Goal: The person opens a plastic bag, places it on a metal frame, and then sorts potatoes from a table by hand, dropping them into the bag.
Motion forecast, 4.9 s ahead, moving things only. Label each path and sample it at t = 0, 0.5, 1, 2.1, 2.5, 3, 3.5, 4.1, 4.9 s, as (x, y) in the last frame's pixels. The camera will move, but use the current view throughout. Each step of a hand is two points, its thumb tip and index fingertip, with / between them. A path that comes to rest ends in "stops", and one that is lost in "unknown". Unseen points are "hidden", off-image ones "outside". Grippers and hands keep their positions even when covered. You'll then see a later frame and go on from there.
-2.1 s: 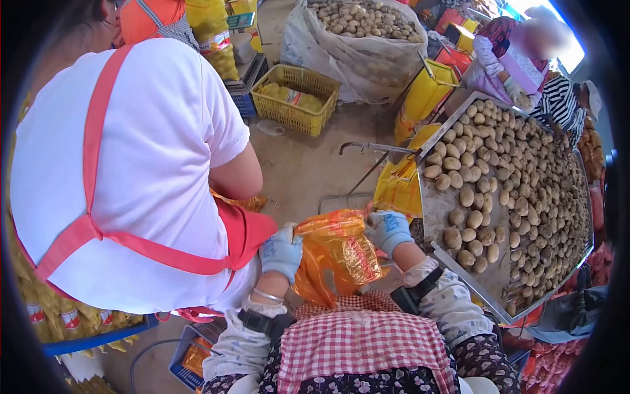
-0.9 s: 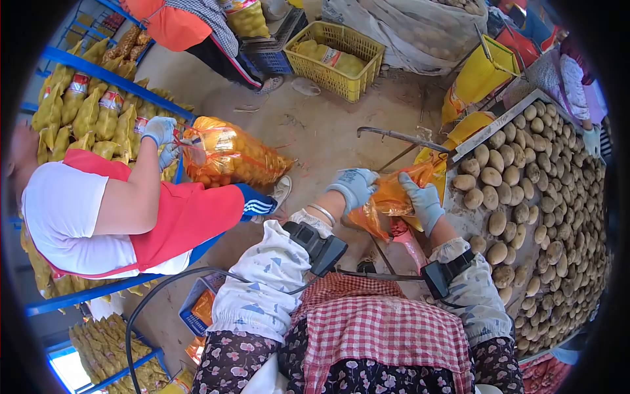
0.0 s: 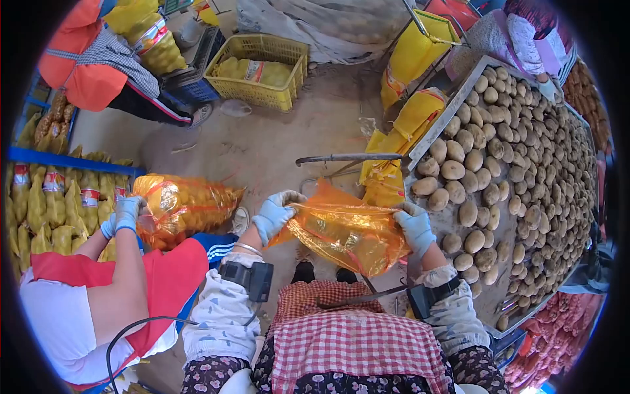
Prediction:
orange plastic bag: (343, 231) (366, 214) (368, 211) (341, 181) (343, 186) (344, 192) (340, 210) (352, 220) (356, 231)
metal bag-holder frame: (349, 158) (349, 158) (349, 158) (325, 151) (331, 156) (330, 151) (330, 151) (339, 152) (354, 165)
left hand: (298, 210)/(302, 201) (317, 169)/(315, 169) (319, 176)/(323, 169) (289, 173)/(295, 166) (302, 180)/(306, 175) (284, 214)/(285, 194) (283, 235)/(284, 224) (355, 294)/(348, 271) (335, 307)/(343, 280)
right hand: (393, 216)/(390, 212) (417, 199)/(408, 204) (414, 203)/(405, 205) (382, 147)/(376, 151) (374, 157)/(380, 161) (373, 217)/(386, 198) (364, 284)/(370, 275) (373, 295)/(376, 281) (379, 292)/(378, 284)

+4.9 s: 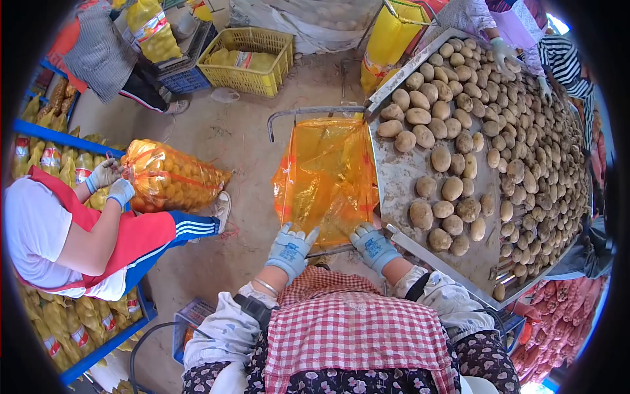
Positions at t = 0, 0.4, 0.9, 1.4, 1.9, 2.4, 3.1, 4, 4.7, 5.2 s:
orange plastic bag: (327, 179) (318, 177) (324, 180) (318, 181) (297, 183) (298, 184) (306, 188) (305, 190) (308, 182) (314, 172)
metal bag-holder frame: (319, 110) (316, 105) (319, 110) (314, 113) (281, 117) (277, 120) (283, 122) (285, 126) (286, 115) (289, 109)
left hand: (306, 259)/(314, 229) (283, 244)/(300, 223) (312, 256)/(327, 231) (293, 250)/(304, 238) (285, 259)/(296, 237) (291, 258)/(283, 248) (297, 265)/(291, 247) (296, 261)/(280, 232) (314, 255)/(324, 230) (330, 242)/(345, 224)
right hand: (355, 247)/(354, 238) (332, 258)/(330, 238) (360, 251)/(353, 232) (343, 240)/(339, 233) (341, 241)/(336, 229) (350, 244)/(347, 224) (355, 249)/(350, 228) (353, 242)/(345, 224) (394, 254)/(377, 243) (418, 252)/(438, 226)

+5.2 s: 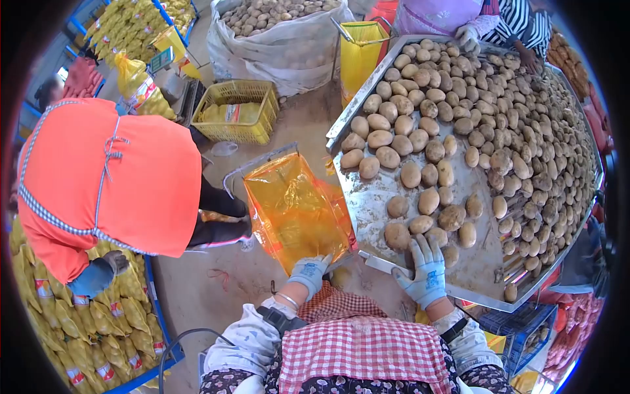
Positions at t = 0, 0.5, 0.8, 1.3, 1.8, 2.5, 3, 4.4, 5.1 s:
orange plastic bag: (297, 212) (308, 203) (311, 205) (310, 203) (317, 181) stops
metal bag-holder frame: (262, 160) (286, 146) (290, 147) (290, 147) (290, 147) (290, 147) (290, 147) hidden hidden
large muddy potato: (452, 218) (452, 218) (452, 218) (452, 218) (452, 218) (452, 218) (452, 218) (502, 168) (505, 229)
large round potato: hidden hidden hidden hidden (501, 162) (501, 162) (501, 162) (524, 189) (498, 258)
left hand: (317, 274)/(330, 255) (335, 266)/(341, 259) (334, 267)/(341, 259) (333, 278)/(340, 257) (383, 240)/(379, 195) (421, 230)/(423, 197) (413, 211)/(426, 181) (497, 157)/(492, 162) (470, 201)/(476, 177)
right hand: (397, 272)/(413, 243) (400, 272)/(414, 243) (399, 267)/(412, 241) (407, 262)/(428, 234) (410, 256)/(423, 228) (463, 250)/(465, 236) (471, 251)/(474, 239) (533, 192)/(523, 179) (516, 235)/(500, 222)

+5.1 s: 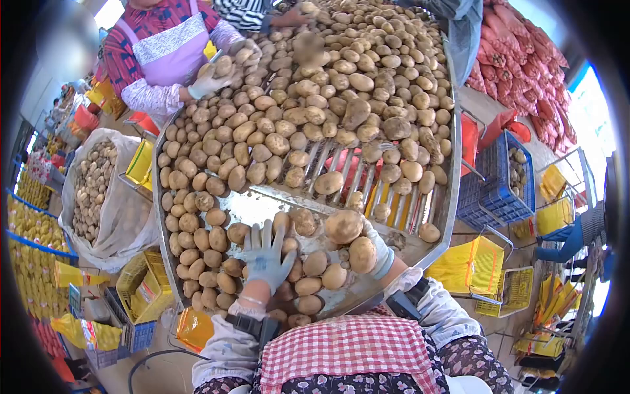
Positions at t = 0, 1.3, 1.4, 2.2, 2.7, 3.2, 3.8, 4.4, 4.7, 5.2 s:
large muddy potato: (343, 227) (459, 246) (473, 248) hidden hidden hidden hidden hidden hidden hidden
large round potato: (362, 254) (457, 278) (471, 276) (451, 228) (547, 170) hidden hidden hidden hidden hidden
smooth pale potato: (411, 170) (411, 170) (411, 170) (411, 170) (411, 170) (397, 178) (421, 174) (418, 207) (423, 209) (486, 262)
oval tan potato: hidden (414, 150) (414, 150) (414, 150) (414, 150) (414, 150) (409, 166) (403, 184) (412, 186) (487, 245)
left hand: (287, 243)/(273, 219) (326, 225)/(319, 209) (327, 236)/(319, 220) (430, 232)/(434, 193) (313, 227)/(297, 204) (353, 216)/(346, 190) (352, 161)/(339, 136) (349, 178)/(337, 158) (342, 242)/(331, 215) (286, 211)/(272, 186)
right hand: (362, 213)/(334, 224) (477, 242)/(451, 249) (482, 250)/(464, 251) (467, 225)/(444, 213) (523, 182)/(511, 178) (394, 196)/(399, 174) (432, 163)/(412, 167) (418, 167)/(393, 173) (439, 171)/(409, 172) (500, 235)/(502, 229)

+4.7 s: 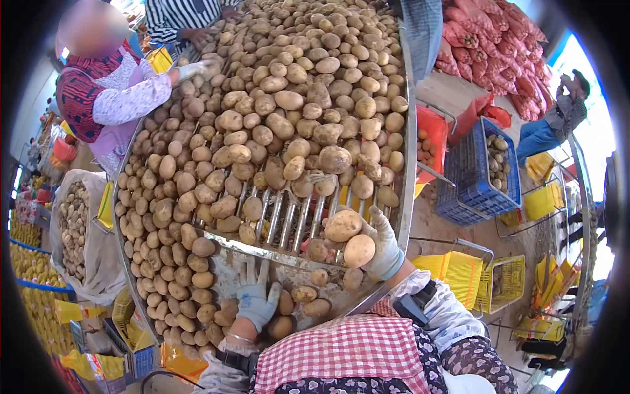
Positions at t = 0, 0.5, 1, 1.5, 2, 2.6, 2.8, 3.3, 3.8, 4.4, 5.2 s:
smooth pale potato: (359, 250) (456, 282) hidden hidden hidden hidden hidden hidden hidden hidden hidden
oval tan potato: (343, 226) (457, 265) hidden hidden hidden hidden hidden hidden hidden hidden hidden
large rough potato: (335, 159) (335, 159) (335, 159) (335, 159) (335, 159) (372, 195) (405, 223) (451, 277) hidden hidden hidden
smooth oval potato: hidden hidden hidden hidden (341, 181) (366, 222) (393, 248) hidden hidden hidden hidden
muddy tangled scrap: hidden hidden hidden (300, 201) (300, 201) (300, 201) (300, 201) (300, 201) (294, 206) (335, 242) (304, 206)
left hand: (277, 286)/(263, 259) (220, 258)/(201, 238) (219, 287)/(197, 267) (216, 293)/(195, 275) (216, 294)/(196, 276) (280, 278)/(268, 249) (268, 258)/(252, 229) (294, 239)/(293, 232) (296, 218)/(296, 207) (309, 246)/(313, 235) (303, 219)/(291, 189)
right hand: (374, 207)/(339, 209) (472, 254)/(476, 245) (356, 186)/(366, 168) (350, 170)/(354, 139) (338, 201)/(341, 162) (401, 184)/(361, 184) (426, 211)/(394, 212) (491, 280)/(489, 275) (372, 243)/(375, 219) (345, 243)/(343, 234) (310, 208)/(315, 200)

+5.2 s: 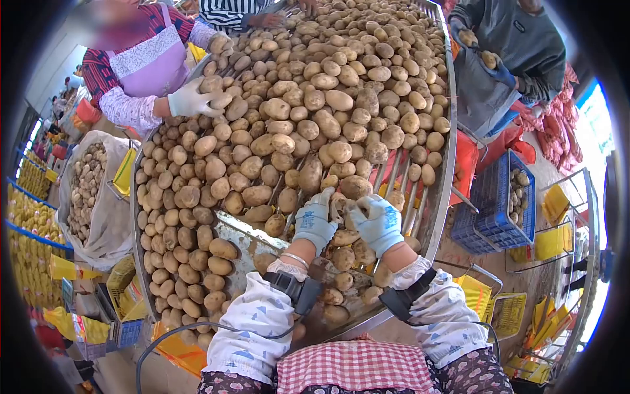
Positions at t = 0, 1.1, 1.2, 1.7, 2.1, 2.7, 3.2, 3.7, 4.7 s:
round pale potato: hidden (323, 199) (313, 200) (332, 238) (341, 226) (299, 257) (383, 244) (410, 260) hidden
small pale potato: hidden hidden hidden (355, 218) (355, 218) (345, 214) (357, 253) (391, 277) (436, 306)
muddy tangled scrap: (342, 208) (343, 205) (354, 201) (421, 306) (519, 268) hidden hidden hidden hidden
left hand: (337, 221)/(330, 188) (330, 209)/(318, 190) (316, 210)/(311, 194) (337, 239)/(328, 208) (345, 230)/(340, 200) (281, 240)/(299, 232) (337, 243)/(332, 219) (278, 255)/(266, 232) (248, 250)/(240, 238)
right hand: (350, 210)/(355, 204) (343, 209)/(350, 197) (352, 200)/(357, 194) (431, 300)/(422, 295) (520, 275)/(514, 271) (341, 221)/(355, 206) (403, 230)/(369, 226) (429, 247)/(399, 249) (454, 297)/(440, 297)

